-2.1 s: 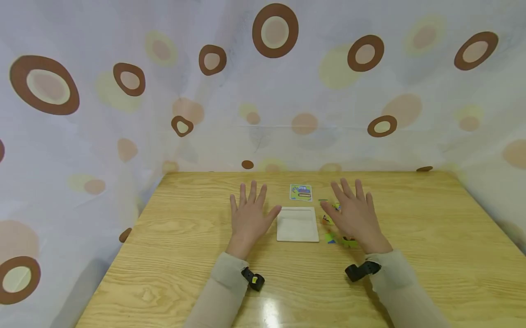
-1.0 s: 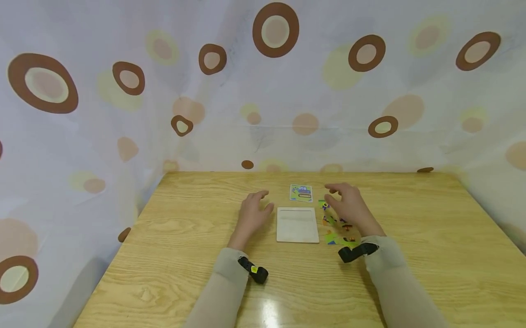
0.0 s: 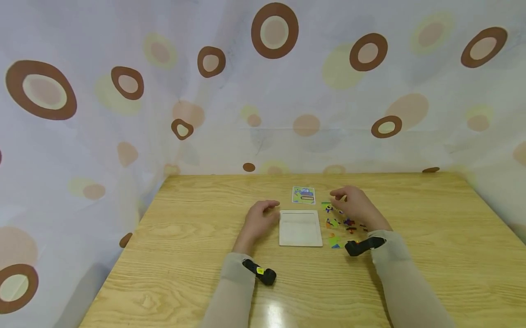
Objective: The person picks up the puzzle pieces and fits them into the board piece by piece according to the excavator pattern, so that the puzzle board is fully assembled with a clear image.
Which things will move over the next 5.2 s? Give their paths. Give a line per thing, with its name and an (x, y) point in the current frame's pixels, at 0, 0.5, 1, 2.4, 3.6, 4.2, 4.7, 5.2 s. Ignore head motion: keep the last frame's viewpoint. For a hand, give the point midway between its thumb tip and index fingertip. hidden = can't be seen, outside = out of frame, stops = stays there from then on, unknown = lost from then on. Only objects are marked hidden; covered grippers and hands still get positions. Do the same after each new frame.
green puzzle piece with black circle: (328, 208) (328, 208) (328, 208) (316, 204) (294, 219) (291, 220) stops
right hand: (334, 196) (333, 201) (332, 203) (323, 201) (301, 214) (297, 217) stops

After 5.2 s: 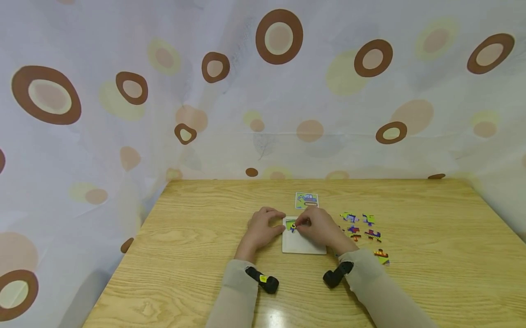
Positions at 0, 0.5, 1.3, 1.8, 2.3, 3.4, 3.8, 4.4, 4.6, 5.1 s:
right hand: (301, 224) (300, 224) (298, 224) (298, 223) (300, 221) (329, 208) (343, 206) (352, 207) (353, 208) (355, 211)

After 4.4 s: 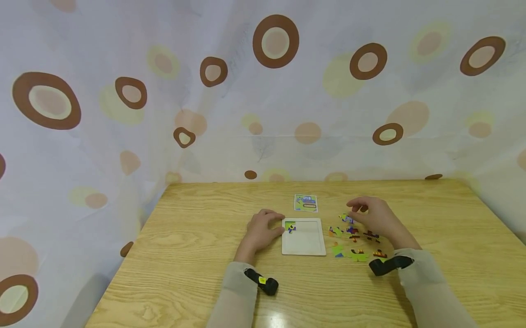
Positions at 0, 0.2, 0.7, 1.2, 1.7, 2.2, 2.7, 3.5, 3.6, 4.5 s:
green puzzle piece with blue cab window: (347, 219) (347, 219) (347, 219) (348, 219) (348, 218) (342, 213) (336, 213) (315, 213) (311, 213) (304, 223)
right hand: (351, 208) (351, 209) (353, 211) (352, 215) (352, 215) (345, 211) (339, 212) (321, 213) (319, 212) (311, 222)

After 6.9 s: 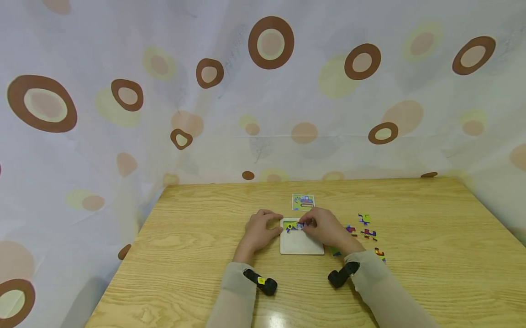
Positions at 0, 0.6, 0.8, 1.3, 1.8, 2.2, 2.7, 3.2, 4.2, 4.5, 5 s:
green and purple corner puzzle piece: (364, 219) (364, 219) (364, 219) (364, 219) (364, 219) (364, 219) (364, 219) (364, 219) (364, 214) (363, 213) (358, 207)
right hand: (306, 223) (314, 215) (320, 212) (332, 207) (344, 204) (355, 204) (363, 206) (364, 210) (361, 214) (361, 212) (359, 202)

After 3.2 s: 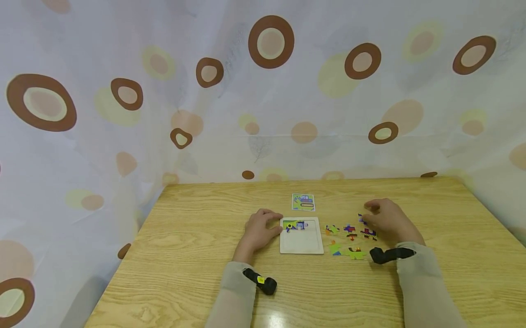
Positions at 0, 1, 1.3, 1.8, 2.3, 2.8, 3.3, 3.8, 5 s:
green and purple corner puzzle piece: (363, 219) (364, 214) (363, 212) (358, 207) (346, 204) (341, 205) (336, 206) (330, 207) (311, 222)
right hand: (364, 210) (360, 214) (360, 211) (358, 202) (349, 202) (343, 202) (337, 204) (331, 207) (314, 221)

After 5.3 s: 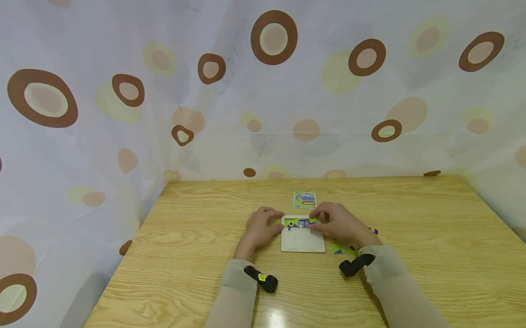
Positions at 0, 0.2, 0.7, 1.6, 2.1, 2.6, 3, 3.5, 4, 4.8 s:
green puzzle piece with orange tab: (334, 227) (334, 227) (334, 227) (334, 227) (334, 227) (334, 227) (333, 227) (333, 224) (329, 220) (317, 219)
right hand: (314, 220) (313, 221) (313, 223) (322, 213) (331, 214) (333, 220) (331, 225) (330, 222) (325, 220) (316, 219)

